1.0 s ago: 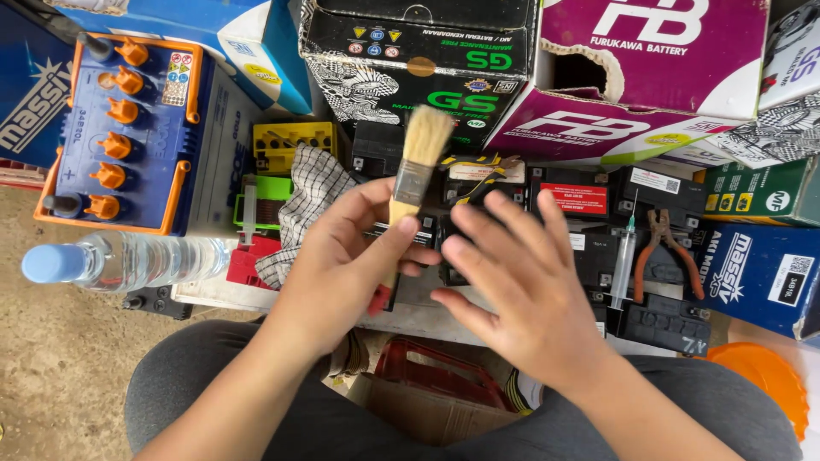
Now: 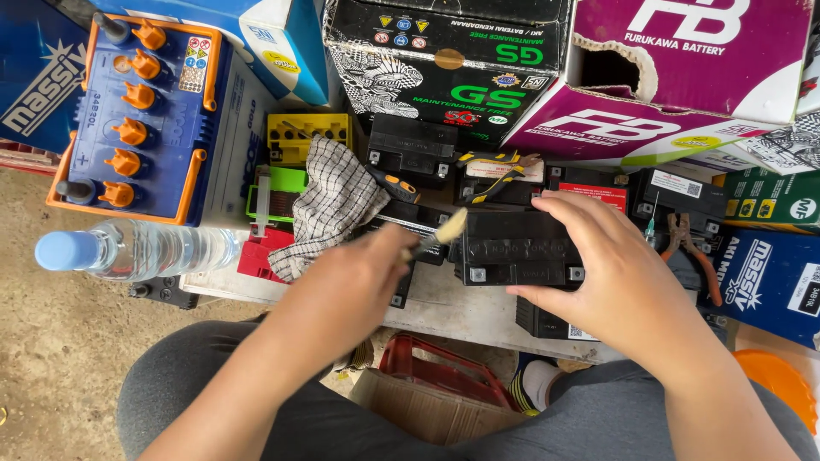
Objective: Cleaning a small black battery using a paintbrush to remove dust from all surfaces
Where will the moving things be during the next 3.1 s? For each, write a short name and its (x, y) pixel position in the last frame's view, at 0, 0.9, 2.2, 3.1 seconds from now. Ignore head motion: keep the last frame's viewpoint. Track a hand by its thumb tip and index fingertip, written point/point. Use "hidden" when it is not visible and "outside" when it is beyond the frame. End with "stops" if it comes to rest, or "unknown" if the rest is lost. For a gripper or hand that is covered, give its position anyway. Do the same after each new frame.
wooden paintbrush with red tip: (420, 246) (427, 205) (427, 212) (427, 212)
left hand: (397, 268)/(413, 246) (419, 222)/(438, 177) (307, 155)/(316, 130) (373, 196)/(403, 188)
right hand: (517, 294)/(536, 199) (512, 292)/(537, 200) (616, 224)/(626, 193) (529, 254)/(532, 228)

